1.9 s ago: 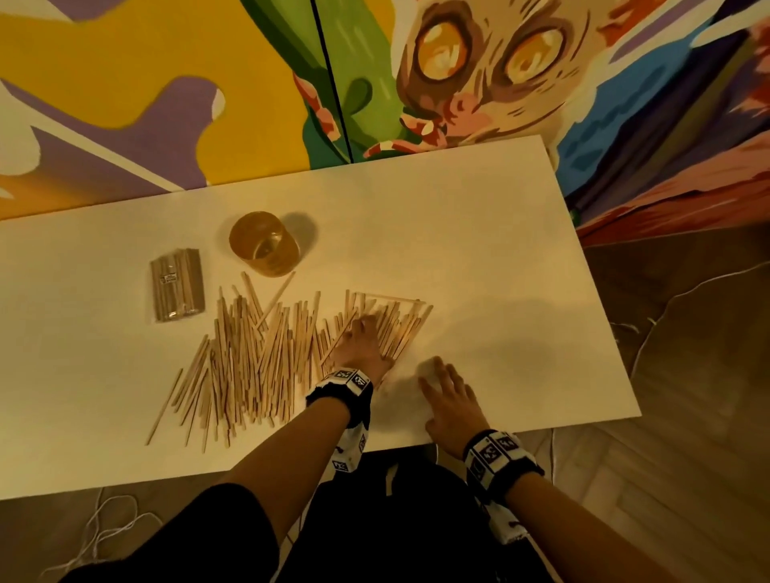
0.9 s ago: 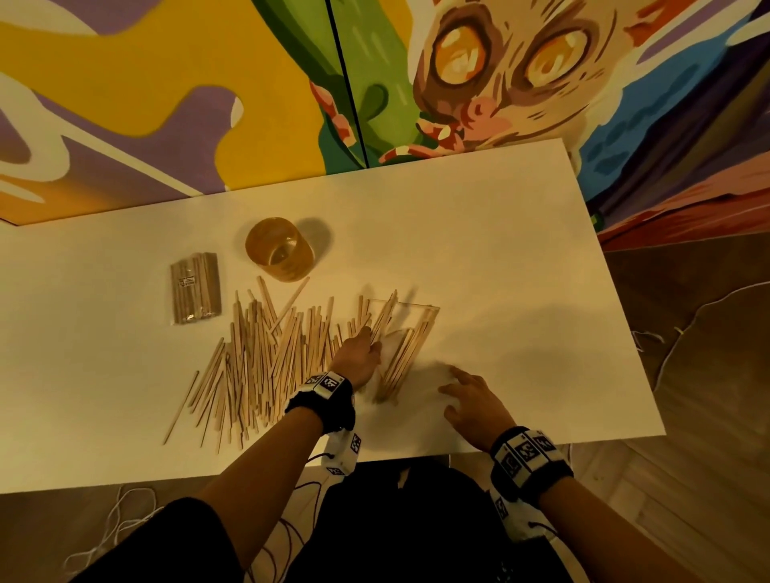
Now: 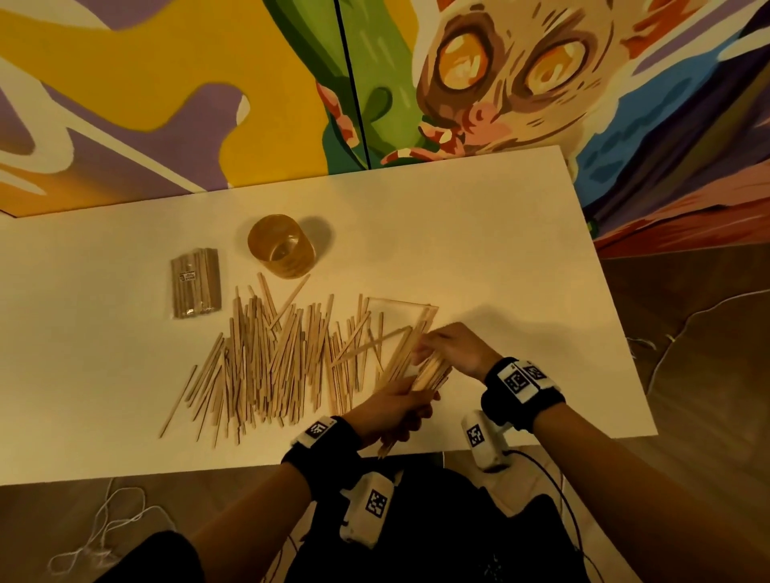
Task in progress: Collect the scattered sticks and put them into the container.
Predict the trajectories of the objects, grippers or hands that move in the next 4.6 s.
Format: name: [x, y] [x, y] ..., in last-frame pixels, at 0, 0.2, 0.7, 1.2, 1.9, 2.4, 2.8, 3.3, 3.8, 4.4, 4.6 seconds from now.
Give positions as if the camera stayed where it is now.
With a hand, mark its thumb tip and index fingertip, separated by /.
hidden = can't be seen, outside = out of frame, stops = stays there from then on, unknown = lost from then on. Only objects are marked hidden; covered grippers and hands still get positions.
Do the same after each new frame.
bundle of wooden sticks: [417, 394] [413, 398] [412, 393] [413, 387] [396, 368] [405, 385] [393, 372] [385, 357] [387, 357] [401, 384] [394, 379]
left hand: [433, 393]/[435, 398] [434, 395]/[431, 405] [438, 398]/[433, 403] [439, 396]/[435, 389] [368, 367]/[400, 372] [405, 367]/[436, 380] [407, 360]/[413, 370] [398, 343]/[411, 354] [400, 349]/[410, 364] [416, 378]/[420, 391] [409, 374]/[413, 387]
right hand: [420, 336]/[414, 355] [413, 351]/[409, 368] [403, 349]/[417, 358] [396, 351]/[416, 356] [391, 324]/[408, 338] [383, 339]/[403, 347] [391, 320]/[396, 300] [383, 427]/[389, 309] [383, 424]/[396, 305] [377, 331]/[366, 337] [378, 314]/[367, 327]

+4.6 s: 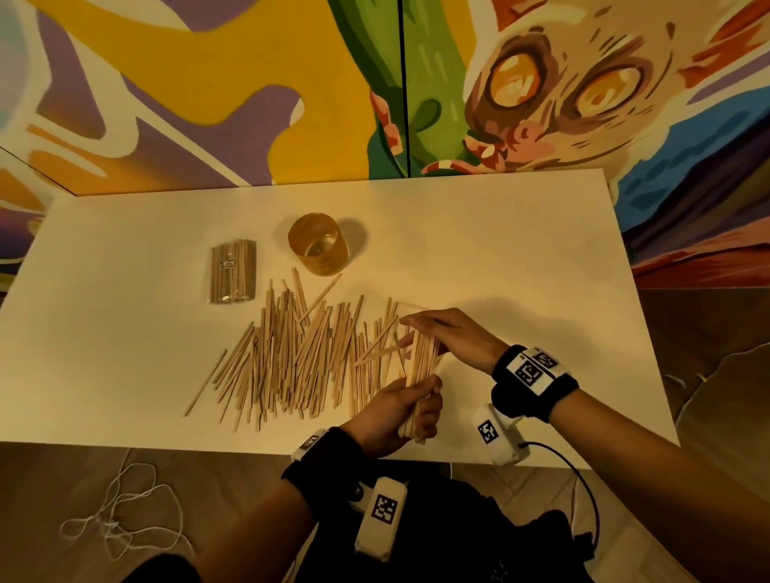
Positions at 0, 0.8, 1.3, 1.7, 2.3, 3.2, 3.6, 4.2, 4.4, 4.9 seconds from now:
bundle of wooden sticks: [421, 382] [350, 364] [287, 239] [307, 205] [321, 224] [326, 229] stops
bundle of wooden sticks: hidden hidden hidden hidden [395, 357] [393, 357] [418, 347] [414, 329] [415, 320] [366, 295]
left hand: [438, 379]/[441, 392] [365, 351]/[378, 360] [287, 227]/[298, 229] [307, 194]/[312, 199] [328, 232]/[333, 228] [399, 360]/[380, 329] [429, 374]/[411, 327] [408, 342]/[405, 320] [402, 334]/[403, 313] [369, 291]/[373, 294]
right hand: [412, 317]/[398, 329] [331, 315]/[346, 330] [407, 328]/[405, 350] [478, 402]/[473, 425] [453, 379]/[459, 397] [458, 402]/[462, 408] [459, 402]/[461, 404] [461, 403]/[461, 405] [462, 400]/[460, 403] [411, 350]/[404, 368]

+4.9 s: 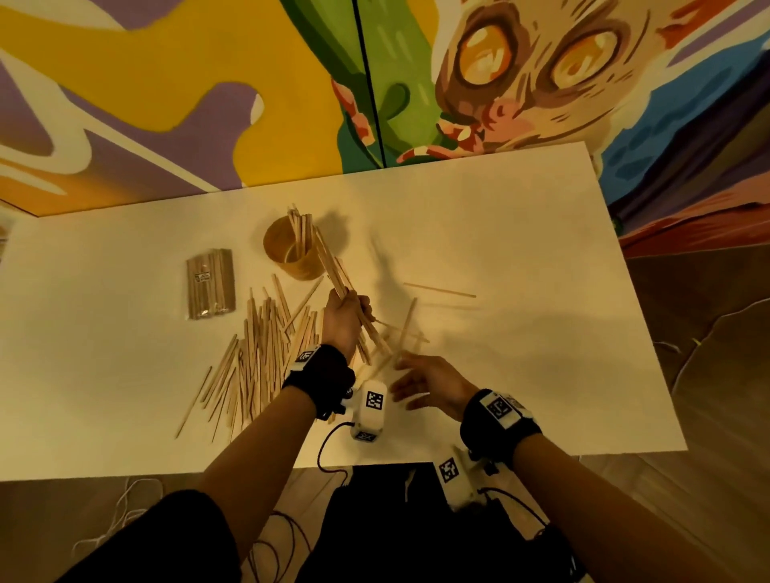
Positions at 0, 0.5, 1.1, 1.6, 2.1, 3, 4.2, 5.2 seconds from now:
bundle of wooden sticks: [349, 298] [335, 304] [327, 308] [346, 321] [361, 331] [380, 359] [376, 361] [374, 351]
left hand: [351, 295]/[356, 297] [338, 300]/[343, 303] [321, 302]/[329, 300] [349, 314]/[358, 311] [364, 321]/[375, 332] [389, 354]/[391, 367] [408, 349]/[401, 349] [349, 353]/[383, 357]
right hand: [398, 353]/[394, 372] [377, 367]/[375, 366] [363, 367]/[363, 366] [362, 311]/[377, 319] [367, 340]/[380, 344] [394, 253]/[394, 265] [349, 326]/[374, 326] [341, 319]/[371, 324]

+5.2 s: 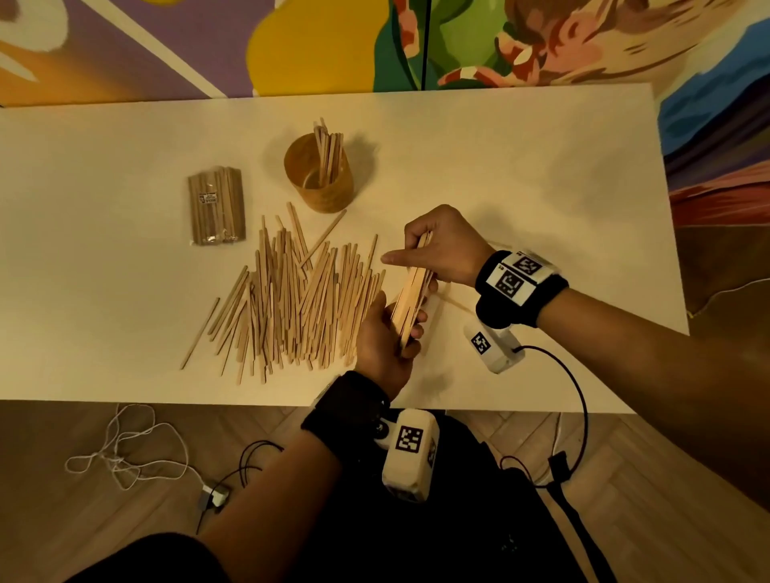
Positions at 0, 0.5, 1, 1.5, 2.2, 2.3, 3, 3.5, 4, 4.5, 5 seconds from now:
bundle of wooden sticks: [413, 295] [409, 293] [396, 285] [384, 309] [369, 300] [360, 293] [296, 127] [318, 146] [321, 155] stops
single wooden stick: [457, 305] [457, 305] [457, 305] [457, 305] [457, 305] [457, 305] [457, 305] [457, 305] [457, 305] [439, 323] [408, 350]
left hand: [385, 294]/[424, 301] [375, 283]/[411, 295] [371, 282]/[397, 290] [392, 296]/[416, 302] [384, 291]/[388, 299] [374, 283]/[378, 293] [296, 118]/[303, 128] [316, 148]/[315, 164] [288, 135]/[294, 131] [348, 313]/[337, 291] [369, 318]/[341, 285]
right hand: [383, 256]/[416, 265] [392, 238]/[415, 261] [373, 239]/[397, 259] [337, 264]/[367, 271] [332, 250]/[365, 255] [328, 232]/[352, 246] [454, 334]/[454, 351] [467, 340]/[464, 357] [469, 341]/[467, 353] [458, 337]/[460, 321] [421, 363]/[423, 346]

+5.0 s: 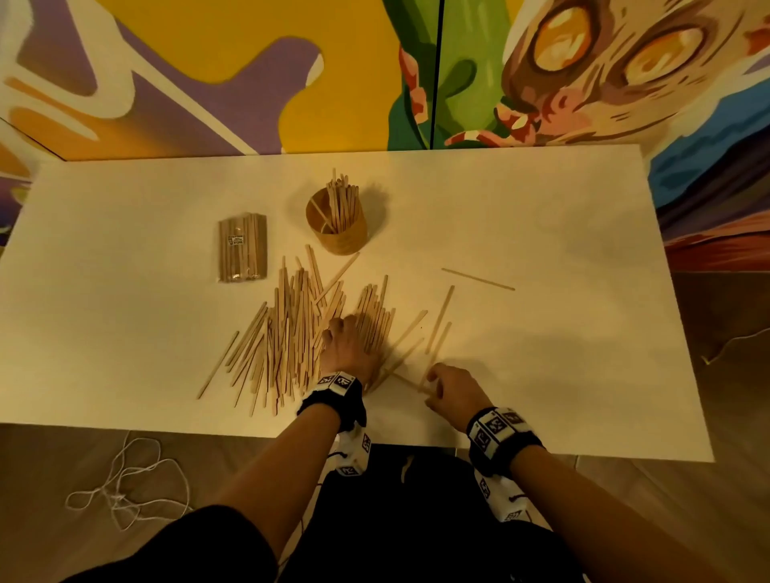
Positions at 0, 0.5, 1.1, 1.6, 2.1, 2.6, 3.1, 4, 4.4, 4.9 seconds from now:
bundle of wooden sticks: [365, 337] [365, 326] [357, 308] [379, 312] [399, 328] [405, 331] [406, 325] [425, 307] [413, 330] [409, 373]
single wooden stick: [415, 386] [418, 373] [421, 356] [385, 327] [405, 326] [418, 327] hidden hidden hidden hidden
left hand: [378, 353]/[353, 321] [369, 348]/[361, 324] [358, 311]/[353, 317] [380, 309]/[385, 315] [403, 316]/[411, 323] [409, 314]/[418, 318] [406, 311]/[414, 302] [434, 314]/[446, 305] [424, 320]/[427, 329] [429, 372]/[426, 380]
right hand: [428, 400]/[430, 382] [433, 383]/[430, 384] [426, 365]/[424, 372] [391, 335]/[390, 342] [410, 342]/[405, 345] [424, 339]/[419, 344] [420, 333]/[426, 340] [432, 338]/[402, 339] [433, 342]/[416, 357] [433, 294]/[422, 316]

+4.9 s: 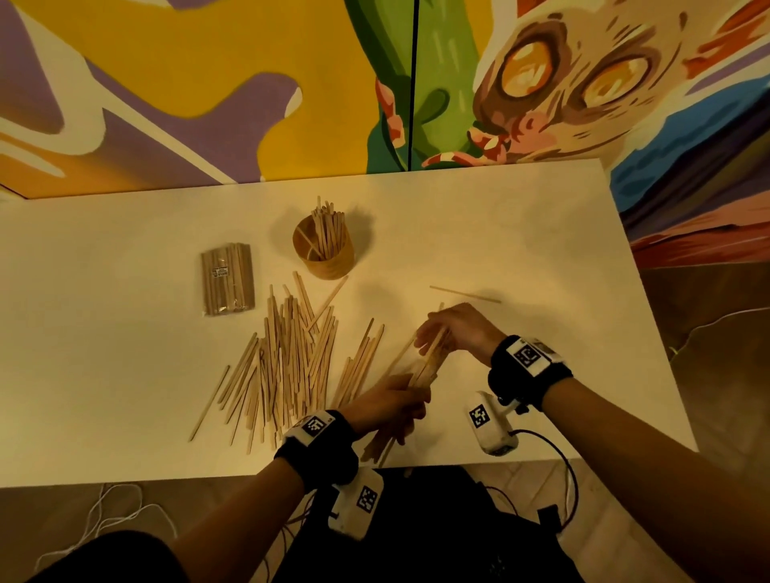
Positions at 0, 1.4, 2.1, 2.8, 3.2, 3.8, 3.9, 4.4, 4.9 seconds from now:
bundle of wooden sticks: [409, 394] [395, 386] [395, 382] [388, 319] [391, 308] [406, 346] [401, 351] [395, 357] [406, 354]
left hand: [431, 393]/[429, 401] [426, 393]/[430, 373] [421, 387]/[409, 399] [409, 308]/[398, 333] [409, 310]/[405, 332] [427, 352]/[417, 365] [427, 353]/[415, 363] [425, 374]/[406, 330] [422, 371]/[421, 348]
right hand: [427, 315]/[419, 338] [406, 374]/[404, 370] [396, 362]/[400, 369] [395, 324]/[368, 376] [391, 316]/[367, 344] [408, 268]/[402, 300] [392, 299]/[394, 326] [380, 333]/[397, 340] [394, 317]/[411, 334]

